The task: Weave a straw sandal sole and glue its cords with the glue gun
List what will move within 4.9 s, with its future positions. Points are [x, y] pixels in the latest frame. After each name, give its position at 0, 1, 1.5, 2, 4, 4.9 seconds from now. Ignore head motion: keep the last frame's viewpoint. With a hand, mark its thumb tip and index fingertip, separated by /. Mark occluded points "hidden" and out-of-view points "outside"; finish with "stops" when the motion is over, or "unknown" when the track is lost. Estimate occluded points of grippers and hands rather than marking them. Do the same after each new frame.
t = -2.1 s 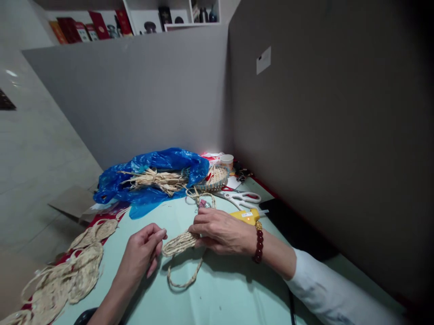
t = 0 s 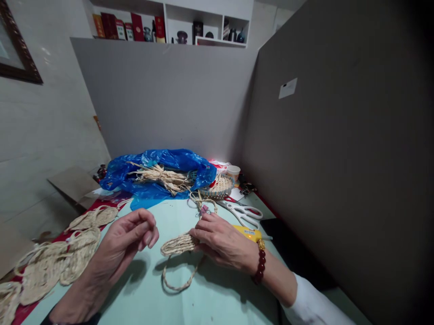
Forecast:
woven straw sandal sole with trailing cord: [180, 244] [183, 252] [181, 249] [184, 226] [190, 211] [176, 218]
left hand: [156, 220]/[155, 227] [188, 244]/[181, 262] [173, 223]/[179, 233] [145, 214]/[145, 210] [195, 264]/[208, 268] [176, 210]/[178, 223]
right hand: [192, 248]/[195, 246] [191, 251]/[195, 252] [194, 246]/[198, 249] [196, 232]/[197, 235] [201, 220]/[197, 216] [187, 220]/[181, 211]

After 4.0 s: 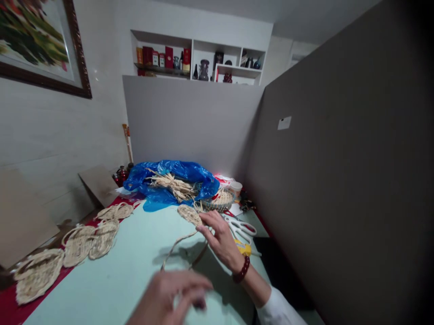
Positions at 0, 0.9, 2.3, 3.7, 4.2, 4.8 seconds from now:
woven straw sandal sole with trailing cord: [191, 216] [181, 220] [182, 223] [188, 228] [188, 224] [186, 225]
left hand: [189, 254]/[198, 261] [181, 213]/[181, 224] [186, 211]/[191, 217] [196, 220]/[197, 225] [196, 224]/[193, 235] [190, 215]/[191, 228]
right hand: [199, 225]/[196, 221] [188, 223]/[185, 215] [192, 215]/[190, 213] [196, 217]/[192, 218] [191, 228]/[186, 217] [191, 228]/[189, 221]

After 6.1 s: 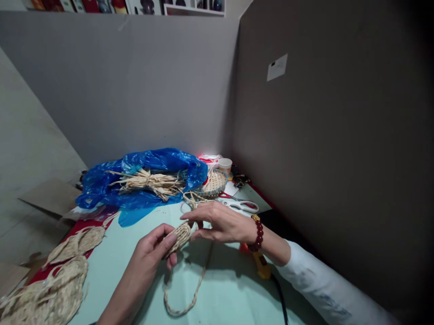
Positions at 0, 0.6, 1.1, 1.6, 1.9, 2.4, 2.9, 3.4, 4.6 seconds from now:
woven straw sandal sole with trailing cord: [178, 239] [183, 240] [191, 260] [177, 237] [179, 236] [171, 232] [179, 235] stops
yellow hot glue gun: [256, 256] [256, 256] [256, 256] [256, 256] [245, 240] [223, 206] [206, 215] [211, 220] [212, 219]
left hand: [182, 232]/[180, 245] [187, 235]/[186, 236] [194, 248]/[195, 260] [177, 229]/[179, 229] [177, 231]/[180, 229] [166, 229]/[173, 230] [173, 236]/[182, 233] [174, 239]/[182, 235] [176, 239]/[182, 237]
right hand: [189, 238]/[180, 223] [197, 224]/[190, 232] [193, 229]/[188, 230] [243, 222]/[248, 228] [254, 255]/[258, 255] [238, 222]/[229, 221] [223, 236]/[218, 236] [223, 239]/[224, 245] [224, 237]/[226, 244]

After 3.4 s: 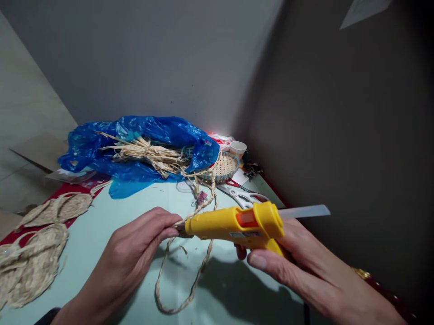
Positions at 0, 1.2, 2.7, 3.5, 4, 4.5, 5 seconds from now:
woven straw sandal sole with trailing cord: [180, 228] [179, 228] [177, 227] [171, 224] [173, 223] [167, 222] [168, 224]
yellow hot glue gun: [241, 227] [242, 225] [257, 228] [265, 230] [271, 228] [281, 229] [283, 229]
left hand: [171, 230]/[182, 226] [174, 231]/[182, 228] [171, 225]/[177, 223] [162, 223]/[168, 218] [165, 221]/[170, 219] [164, 216]/[165, 214] [163, 217]/[167, 216]
right hand: [246, 249]/[238, 250] [249, 249]/[243, 252] [258, 252]/[253, 260] [262, 252]/[251, 256] [261, 248]/[257, 256] [265, 251]/[258, 255] [269, 249]/[256, 249]

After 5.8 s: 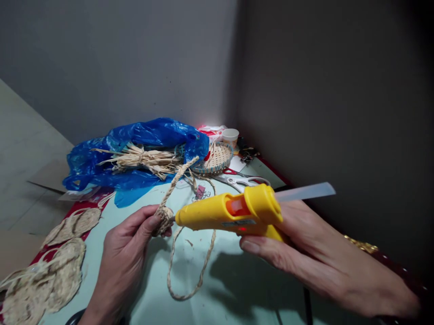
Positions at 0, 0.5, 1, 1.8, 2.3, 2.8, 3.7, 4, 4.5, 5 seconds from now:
woven straw sandal sole with trailing cord: [163, 220] [164, 222] [163, 223] [165, 228] [157, 223] [159, 224] [156, 225] [157, 225] [151, 218] [171, 228]
yellow hot glue gun: [234, 213] [234, 212] [228, 222] [229, 216] [231, 210] [227, 213] [215, 236] [211, 243] [237, 220] [259, 233]
left hand: [159, 213]/[164, 212] [161, 214]/[166, 213] [161, 213]/[166, 210] [167, 216]/[172, 217] [158, 213]/[165, 214] [159, 212]/[169, 212] [160, 210]/[167, 210] [161, 209]/[169, 208] [154, 208]/[159, 209] [175, 222]/[180, 222]
right hand: [241, 239]/[245, 248] [240, 236]/[244, 245] [238, 242]/[236, 256] [235, 241]/[241, 249] [235, 233]/[233, 238] [235, 234]/[233, 239] unknown

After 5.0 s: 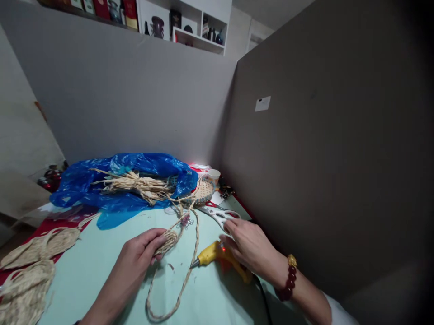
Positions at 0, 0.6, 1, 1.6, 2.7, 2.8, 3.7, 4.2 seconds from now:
woven straw sandal sole with trailing cord: [167, 241] [169, 241] [168, 240] [164, 238] [169, 245] [170, 248] [179, 261] [178, 263]
left hand: [172, 234]/[173, 238] [172, 238]/[173, 239] [168, 236]/[168, 238] [165, 234]/[163, 234] [174, 231]/[174, 236] [177, 231]/[174, 237] [181, 240]/[178, 239] [177, 240]/[173, 241]
right hand: [221, 235]/[224, 241] [193, 230]/[188, 236] [189, 236]/[187, 241] [186, 243]/[180, 243] [182, 238]/[180, 245] [183, 238]/[180, 244] [183, 240]/[184, 247] [189, 232]/[185, 227]

